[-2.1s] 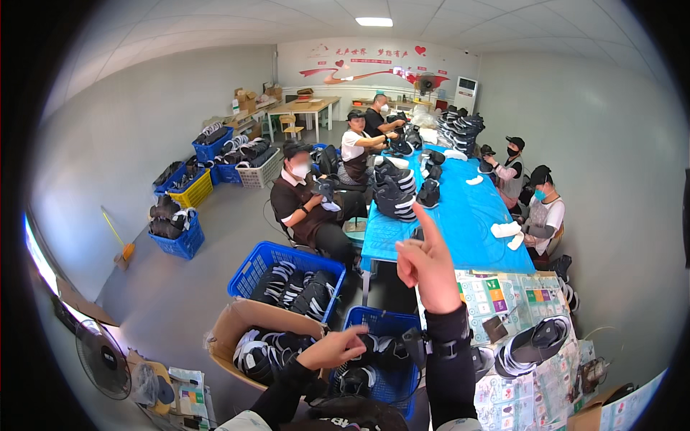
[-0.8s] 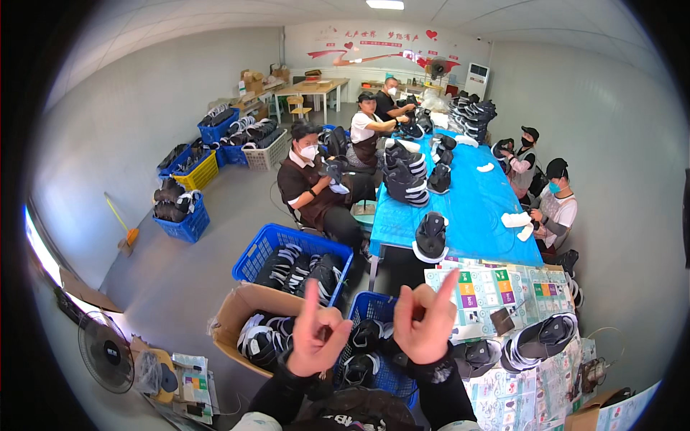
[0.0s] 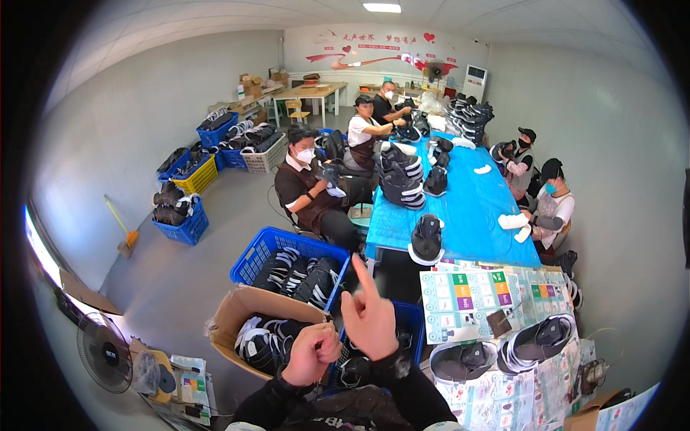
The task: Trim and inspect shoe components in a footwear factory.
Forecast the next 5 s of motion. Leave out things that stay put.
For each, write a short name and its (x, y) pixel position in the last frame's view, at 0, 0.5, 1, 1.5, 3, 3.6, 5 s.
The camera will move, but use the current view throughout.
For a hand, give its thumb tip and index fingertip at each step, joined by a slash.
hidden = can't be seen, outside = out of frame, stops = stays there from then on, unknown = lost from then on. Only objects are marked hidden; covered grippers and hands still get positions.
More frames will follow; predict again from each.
left hand: (325, 329)/(321, 344) (335, 322)/(328, 339) (335, 321)/(336, 334) (110, 307)/(109, 299) (338, 283)/(320, 233) (348, 302)/(332, 257) (284, 325)/(290, 324)
right hand: (334, 304)/(332, 297) (294, 383)/(249, 366) (308, 369)/(270, 350) (356, 346)/(343, 328) (434, 292)/(470, 242) (423, 306)/(457, 263) (337, 351)/(334, 337)

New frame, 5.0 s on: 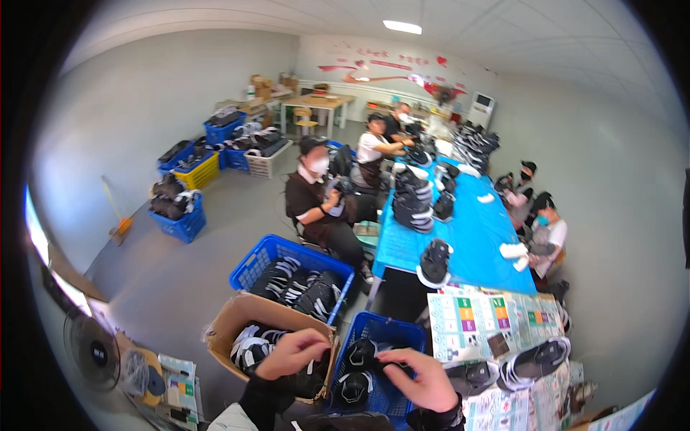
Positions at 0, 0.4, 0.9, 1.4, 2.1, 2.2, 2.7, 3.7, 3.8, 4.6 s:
left hand: (324, 343)/(329, 341) (262, 331)/(272, 345) outside outside outside outside (333, 400)/(345, 403) (341, 401)/(366, 376) (346, 401)/(371, 374) (464, 326)/(486, 303)
right hand: (390, 367)/(388, 355) (437, 340)/(441, 334) outside outside/(516, 428) (482, 385)/(462, 361) (501, 339)/(481, 293) outside outside outside outside

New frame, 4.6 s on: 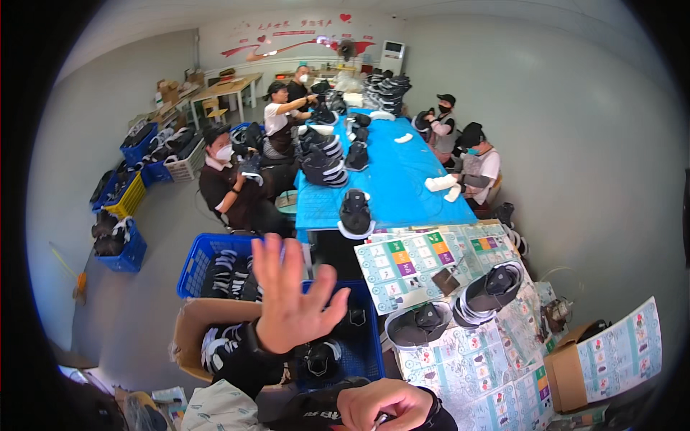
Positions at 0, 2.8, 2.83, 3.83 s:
left hand: (341, 289)/(337, 261) (282, 322)/(283, 305) (282, 323)/(283, 307) (440, 345)/(445, 338)
right hand: outside (283, 287)/(296, 249) (297, 281)/(303, 250) (437, 337)/(447, 324)

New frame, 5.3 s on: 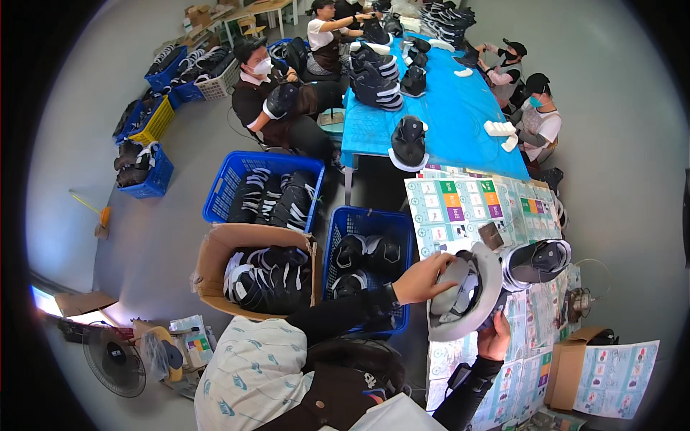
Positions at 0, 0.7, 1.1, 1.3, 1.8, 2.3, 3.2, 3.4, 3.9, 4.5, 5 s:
black shoe upper with grey-white lining: (466, 293) (454, 301) (439, 350) (431, 363) (428, 364) (423, 362) (466, 339) (481, 346) (477, 382) (483, 342) (477, 344)
left hand: (448, 297)/(453, 261) (442, 344)/(447, 339) (457, 341)/(469, 330) (452, 352)/(454, 345) (444, 350)/(447, 346) (446, 337)/(439, 335) (464, 327)/(468, 333) (464, 329)/(474, 328) (476, 382)/(485, 359) (468, 334)/(475, 324) (463, 334)/(469, 327)
right hand: (501, 310)/(491, 300) (480, 335)/(496, 331) (465, 356)/(472, 348) (457, 364)/(464, 360) (452, 369)/(455, 368) (451, 364)/(448, 365) (479, 372)/(482, 377) (462, 382)/(461, 383) (438, 386)/(443, 395) outside outside

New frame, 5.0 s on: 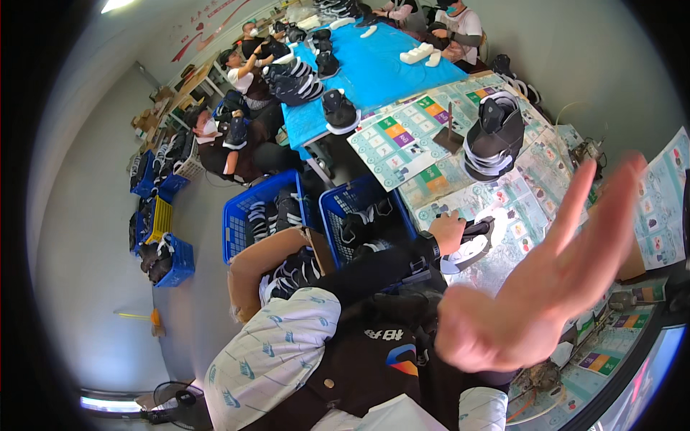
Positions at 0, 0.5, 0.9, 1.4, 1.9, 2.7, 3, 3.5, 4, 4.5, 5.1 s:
black shoe upper with grey-white lining: (474, 239) (477, 247) (490, 252) (476, 260) stops
left hand: (454, 237)/(458, 227) (455, 242)/(460, 232) (476, 250)/(484, 236) (457, 204)/(457, 149) (452, 205)/(456, 157) (424, 164)/(430, 149) (417, 168)/(423, 152) (422, 178)/(430, 161) (422, 186)/(429, 173) (423, 192)/(430, 180) (421, 196)/(427, 184)

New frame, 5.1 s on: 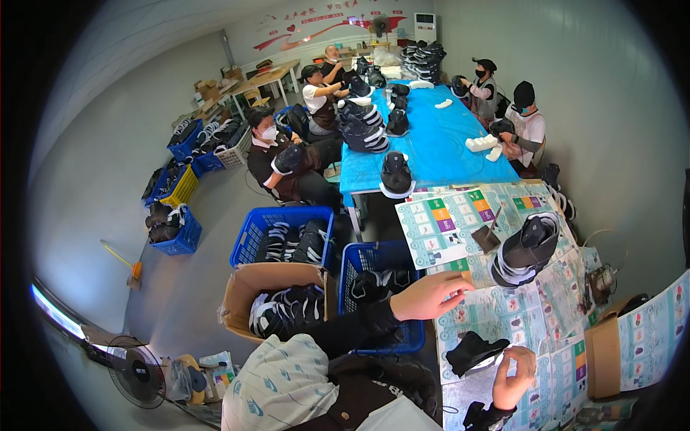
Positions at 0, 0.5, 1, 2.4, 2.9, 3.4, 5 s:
left hand: (462, 295)/(472, 287) (447, 294)/(456, 285) (438, 297)/(446, 289) (445, 313)/(451, 308) (415, 245)/(422, 230) (451, 224)/(423, 158) (473, 282)/(492, 245)
right hand: (508, 355)/(509, 353) (498, 353)/(498, 352) (492, 348)/(492, 348) (490, 349)/(490, 349) (483, 345)/(483, 345) (494, 265)/(573, 241) (487, 252)/(493, 192)

